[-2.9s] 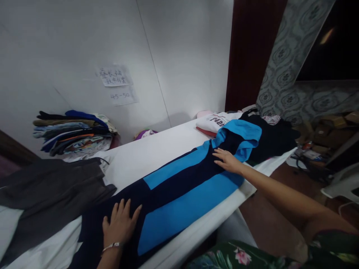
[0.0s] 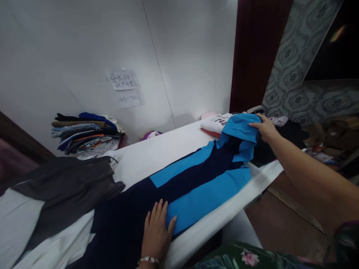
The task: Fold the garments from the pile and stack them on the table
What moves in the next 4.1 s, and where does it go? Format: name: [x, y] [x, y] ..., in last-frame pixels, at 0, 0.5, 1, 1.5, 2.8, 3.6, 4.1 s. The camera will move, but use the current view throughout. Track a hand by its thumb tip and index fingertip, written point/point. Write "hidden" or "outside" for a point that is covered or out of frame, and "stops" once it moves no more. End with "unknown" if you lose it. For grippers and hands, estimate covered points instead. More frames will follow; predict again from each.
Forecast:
left hand: [173, 216]/[168, 202] [174, 217]/[168, 202] [173, 217]/[168, 203] [210, 180]/[204, 167] unknown

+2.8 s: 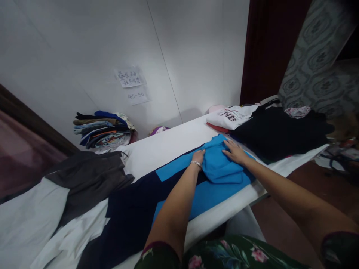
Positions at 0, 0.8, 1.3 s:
right hand: [222, 151]/[222, 141] [231, 148]/[228, 145] [230, 158]/[227, 151]

